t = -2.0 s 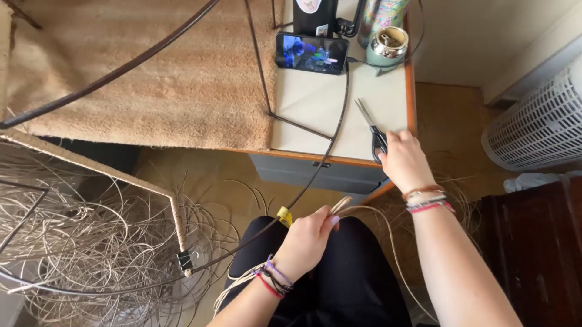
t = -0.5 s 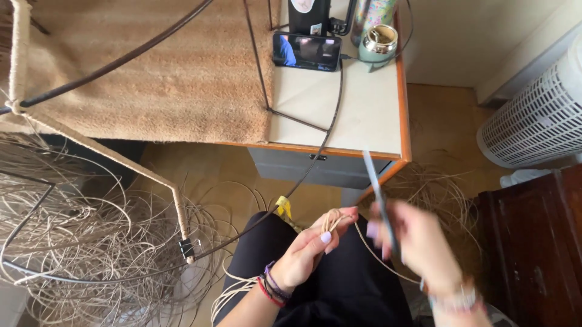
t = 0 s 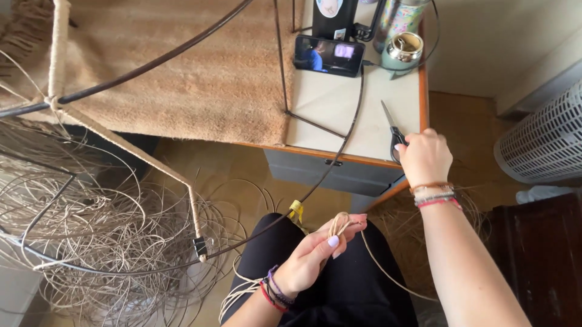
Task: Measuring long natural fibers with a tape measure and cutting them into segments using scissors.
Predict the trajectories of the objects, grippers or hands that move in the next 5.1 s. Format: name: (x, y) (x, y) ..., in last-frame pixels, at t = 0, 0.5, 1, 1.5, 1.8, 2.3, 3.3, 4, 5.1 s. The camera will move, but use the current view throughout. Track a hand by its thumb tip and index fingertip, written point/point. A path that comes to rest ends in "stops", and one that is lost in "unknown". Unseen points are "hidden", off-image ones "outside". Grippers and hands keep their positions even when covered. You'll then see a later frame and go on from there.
black-handled scissors: (395, 133) (393, 146) stops
looped bundle of beige fibers: (338, 226) (329, 242) (233, 271) (200, 306) hidden hidden hidden hidden hidden
long beige fiber strands: (373, 257) (376, 232) (271, 272) (298, 263) (323, 276) (344, 278) (366, 281) (369, 263) (373, 275)
left hand: (336, 240)/(357, 224) (325, 255)/(331, 269) (246, 280)/(227, 254) (278, 296)/(280, 285) (317, 296)/(320, 280) (337, 276)/(335, 273) (306, 279)/(313, 271) (298, 284)/(306, 271) (374, 308)/(370, 292)
right hand: (402, 148)/(408, 142) (346, 251)/(342, 232) (286, 266)/(284, 265) (311, 264)/(290, 257) (333, 295)/(323, 314) (359, 289)/(340, 287) (437, 284)/(426, 281) (445, 281)/(435, 278) (384, 291)/(380, 290)

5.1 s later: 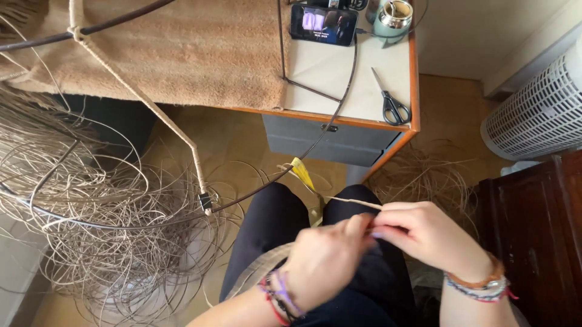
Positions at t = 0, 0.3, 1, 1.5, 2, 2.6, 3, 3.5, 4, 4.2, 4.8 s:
yellow tape measure: (303, 174) (303, 174) (303, 174) (356, 166) (383, 174) (370, 179) (367, 180) (373, 180) (357, 190) (377, 177) (356, 177)
long beige fiber strands: (368, 218) (349, 213) (352, 201) (376, 222) (361, 222) (377, 217) (362, 219) (366, 212) (386, 231) (371, 213) (377, 228)
left hand: (370, 242)/(366, 227) (265, 230)/(259, 230) (276, 217)/(269, 217) (328, 233)/(331, 227) (319, 232)/(315, 222) (351, 221)/(355, 221) (333, 232)/(332, 205) (311, 214)/(307, 215) (384, 234)/(369, 236) (301, 217)/(299, 217) (340, 237)/(339, 231)
right hand: (378, 234)/(375, 235) (442, 215)/(434, 216) (436, 202)/(432, 201) (430, 228)/(423, 225) (434, 225)/(426, 224) (422, 226)/(412, 219) (416, 225)/(406, 221) (440, 225)/(436, 224) (399, 235)/(391, 232) (450, 223)/(440, 223) (416, 237)/(411, 237)

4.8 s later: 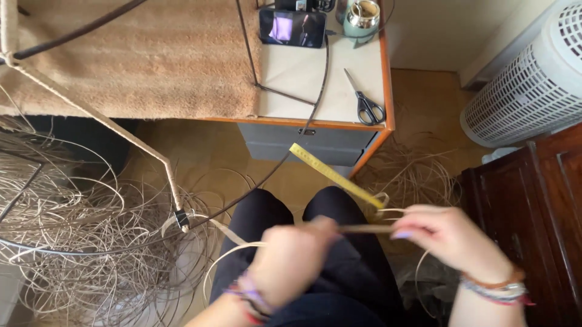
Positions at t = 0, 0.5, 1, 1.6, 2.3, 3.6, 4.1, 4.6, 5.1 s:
yellow tape measure: (338, 179) (328, 178) (329, 169) (329, 169) (360, 179) (343, 188) (357, 169) (340, 174) (304, 164)
long beige fiber strands: (362, 229) (363, 237) (345, 231) (338, 220) (341, 217) (330, 214) (320, 210) (286, 178) (327, 211)
left hand: (325, 241)/(324, 234) (369, 249)/(360, 232) (312, 250)/(309, 206) (279, 232)/(277, 222) (291, 231)/(291, 210) (327, 218)/(323, 217) (302, 220)/(302, 219) (267, 194)/(269, 191) (309, 226)/(310, 224)
right hand: (402, 235)/(397, 235) (371, 240)/(366, 238) (398, 232)/(395, 231) (414, 219)/(409, 218) (409, 225)/(399, 222) (370, 192)/(366, 183) (384, 169)/(379, 161) (398, 174)/(396, 172) (381, 176)/(377, 160)

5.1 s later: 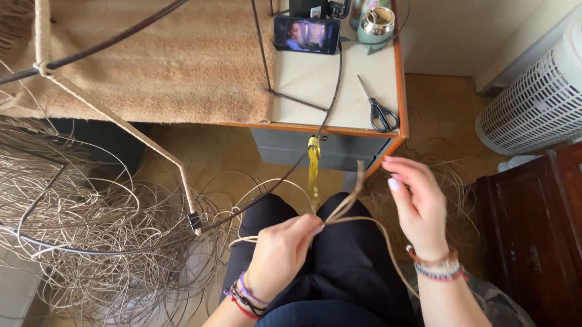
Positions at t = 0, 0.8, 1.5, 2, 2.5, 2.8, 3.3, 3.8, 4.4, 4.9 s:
long beige fiber strands: (335, 216) (333, 223) (352, 223) (354, 229) (370, 246) (358, 239) (362, 244) (338, 228) (347, 239) (329, 219)
left hand: (316, 231)/(318, 229) (297, 235)/(298, 233) (329, 232)/(330, 229) (297, 236)/(296, 234) (375, 252)/(361, 243) (346, 242)/(340, 248) (339, 243)/(336, 256) (312, 232)/(312, 230) (334, 261)/(332, 213) (266, 241)/(266, 222)
right hand: (389, 183)/(385, 167) (420, 196)/(407, 195) (392, 217)/(395, 214) (417, 234)/(410, 229) (376, 249)/(374, 251) (377, 247)/(370, 238) (376, 251)/(388, 246) (368, 242)/(361, 235) (376, 246)/(377, 245) (396, 231)/(396, 231)

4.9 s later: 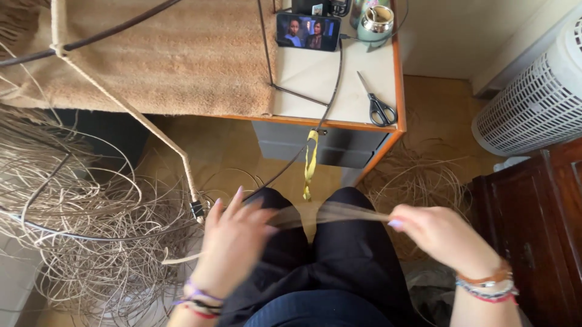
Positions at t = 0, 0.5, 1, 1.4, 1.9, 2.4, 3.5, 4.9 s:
black-handled scissors: (375, 102) (375, 102) (375, 102) (375, 102) (375, 102) (375, 102) (393, 187) (372, 121)
long beige fiber strands: (332, 213) (352, 217) (356, 239) (348, 212) (334, 224) (349, 180) (329, 169) (339, 172)
left hand: (271, 233)/(271, 214) (289, 229)/(286, 227) (352, 247)/(343, 247) (298, 227)/(296, 228) (331, 241)/(334, 192) (334, 194)/(336, 206) (321, 181)/(328, 192) (336, 184)/(341, 199)
right hand: (397, 226)/(397, 227) (419, 225)/(419, 227) (365, 241)/(369, 242) (403, 212)/(403, 217) (360, 223)/(365, 224) (383, 150)/(378, 144) (388, 205)/(386, 193) (379, 137)/(387, 130)

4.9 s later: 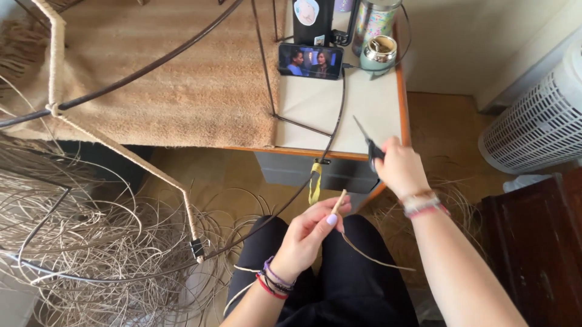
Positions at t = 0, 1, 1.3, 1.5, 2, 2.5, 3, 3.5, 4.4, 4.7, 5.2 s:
long beige fiber strands: (338, 205) (350, 219) (335, 235) (318, 231) (304, 269) (353, 221) (380, 236) (297, 238) (378, 223) (354, 220) (372, 207)
left hand: (335, 218)/(341, 234) (351, 236)/(368, 234) (302, 212)/(317, 215) (223, 197)/(236, 193) (393, 299)/(403, 242) (249, 215)/(245, 216) (333, 241)/(330, 233) (387, 271)/(388, 202) (324, 237)/(328, 223) (228, 221)/(218, 221) (277, 210)/(278, 206)
right hand: (379, 160)/(387, 152) (352, 250)/(344, 236) (361, 258)/(352, 271) (404, 263)/(402, 271) (395, 277)/(399, 275) (451, 246)/(452, 242) (433, 246)/(436, 242) (398, 250)/(401, 241) (426, 234)/(438, 231) (473, 242)/(478, 238) (460, 227)/(467, 222)

